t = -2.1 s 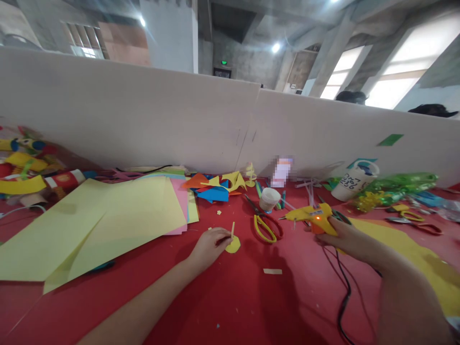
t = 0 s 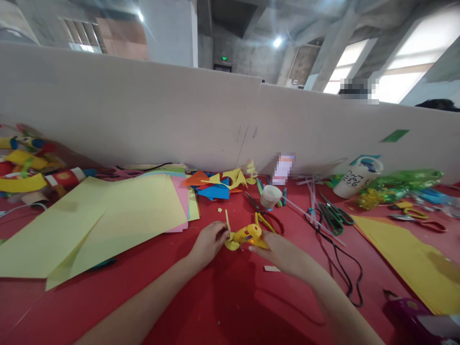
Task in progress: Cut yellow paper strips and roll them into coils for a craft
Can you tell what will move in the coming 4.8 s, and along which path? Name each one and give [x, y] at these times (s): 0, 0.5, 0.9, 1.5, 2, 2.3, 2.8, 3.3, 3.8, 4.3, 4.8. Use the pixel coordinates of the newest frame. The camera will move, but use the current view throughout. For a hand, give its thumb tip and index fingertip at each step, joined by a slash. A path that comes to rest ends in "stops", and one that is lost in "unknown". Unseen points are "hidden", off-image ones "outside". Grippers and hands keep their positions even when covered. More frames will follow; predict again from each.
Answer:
yellow hot glue gun: [251, 234] [251, 234] [251, 235] [261, 225] [280, 218] [282, 216] [326, 193] [306, 210] [311, 206] [300, 222] [300, 224]
right hand: [252, 246]/[253, 245] [252, 247]/[255, 247] [252, 247]/[252, 246] [258, 235]/[265, 241] [277, 228]/[288, 236] [279, 226]/[292, 235] [316, 201]/[314, 206] [302, 220]/[305, 213] [302, 210]/[303, 215] [296, 213]/[297, 227] [276, 217]/[276, 224]

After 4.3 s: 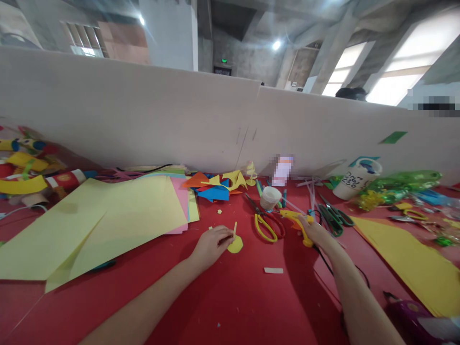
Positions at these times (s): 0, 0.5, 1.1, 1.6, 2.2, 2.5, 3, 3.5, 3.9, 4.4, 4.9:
yellow paper disc with stick: [236, 242] [235, 243] [234, 243] [233, 243] [233, 243] [233, 243] [236, 219] stops
pale yellow paper sheet: [131, 219] [131, 219] [131, 219] [131, 219] [131, 219] [131, 219] [131, 219] [131, 219] [131, 219] [132, 218] [158, 238]
left hand: [235, 238]/[237, 240] [235, 238]/[237, 239] [231, 240]/[236, 241] [223, 236]/[233, 234] [223, 237]/[233, 235] [223, 235]/[233, 233] [212, 219]/[216, 223] [217, 223]/[219, 224] [177, 209]/[179, 203] [106, 213]/[98, 209] [151, 269]/[175, 249]
right hand: [296, 215]/[297, 229] [276, 218]/[276, 225] [235, 237]/[235, 237] [234, 239]/[233, 241] [234, 241]/[233, 240] [236, 240]/[235, 243] [238, 216]/[239, 220] [238, 218]/[238, 218] [247, 234]/[248, 238] [243, 245]/[243, 249] [237, 263]/[232, 251]

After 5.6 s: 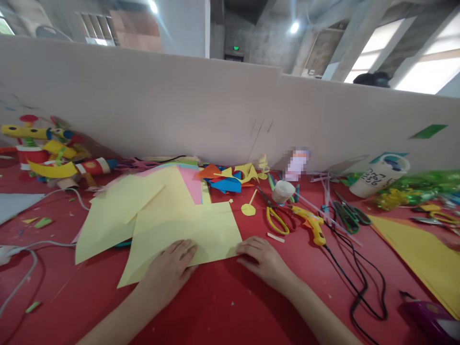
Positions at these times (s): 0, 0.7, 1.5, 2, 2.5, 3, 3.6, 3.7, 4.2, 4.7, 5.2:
left hand: [192, 263]/[197, 249] [200, 263]/[201, 269] [196, 260]/[192, 264] [191, 264]/[220, 261] [195, 266]/[216, 263] [197, 266]/[219, 260] [194, 268]/[219, 262] [194, 267]/[219, 262] [197, 263]/[210, 263] [185, 265]/[187, 269] [186, 265]/[187, 269]
right hand: [240, 258]/[235, 254] [240, 255]/[238, 256] [242, 248]/[245, 252] [243, 248]/[243, 248] [248, 249]/[237, 242] [231, 270]/[221, 260] [253, 253]/[247, 255] [256, 252]/[250, 255] [225, 272]/[214, 266] [215, 277]/[205, 264] [207, 278]/[197, 270]

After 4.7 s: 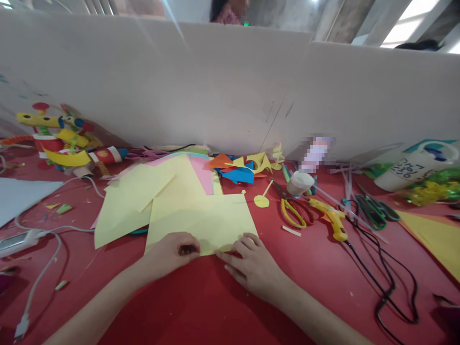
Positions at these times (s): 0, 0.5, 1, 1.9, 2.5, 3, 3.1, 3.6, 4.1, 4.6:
left hand: [197, 253]/[199, 256] [198, 253]/[199, 256] [183, 255]/[184, 260] [185, 255]/[181, 259] [175, 257]/[172, 262] unknown
right hand: [227, 265]/[216, 253] [219, 266]/[209, 258] [219, 266]/[205, 256] [210, 272]/[200, 257] [216, 266]/[206, 255] [216, 265]/[207, 256] [216, 265]/[206, 256] [216, 265]/[206, 257] [210, 270]/[202, 257] [186, 279]/[179, 263]

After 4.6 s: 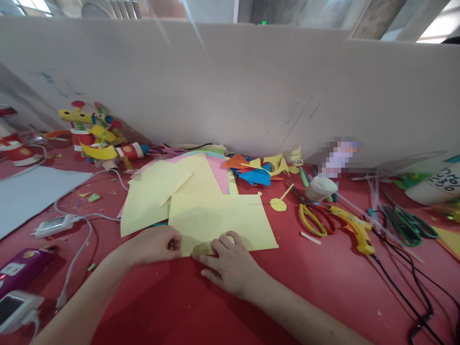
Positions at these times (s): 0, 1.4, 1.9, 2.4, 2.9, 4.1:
left hand: [176, 254]/[176, 258] [165, 255]/[157, 257] [152, 255]/[149, 252] [190, 253]/[181, 251] [184, 253]/[175, 251] [162, 255]/[164, 255]
right hand: [202, 273]/[195, 257] [202, 272]/[194, 255] [202, 272]/[193, 256] [201, 272]/[195, 257] [202, 271]/[195, 257] [273, 259]/[261, 251]

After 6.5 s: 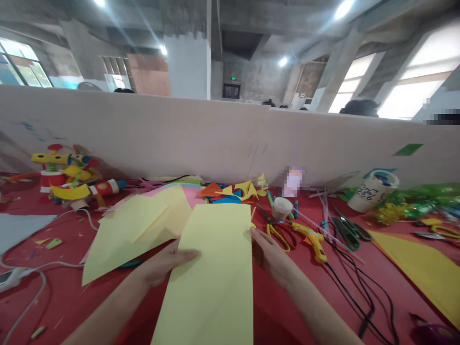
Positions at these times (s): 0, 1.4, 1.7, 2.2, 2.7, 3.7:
pale yellow paper sheet: [214, 265] [222, 261] [219, 253] [211, 240] [207, 230] [203, 238]
left hand: [198, 253]/[205, 247] [203, 249]/[212, 252] [198, 240]/[205, 240] [192, 229]/[196, 229] [195, 236]/[199, 234] [194, 238]/[197, 234]
right hand: [249, 227]/[242, 233] [266, 218]/[258, 226] [246, 232]/[253, 244] [246, 232]/[246, 248] [237, 240]/[242, 253] [270, 237]/[273, 238]

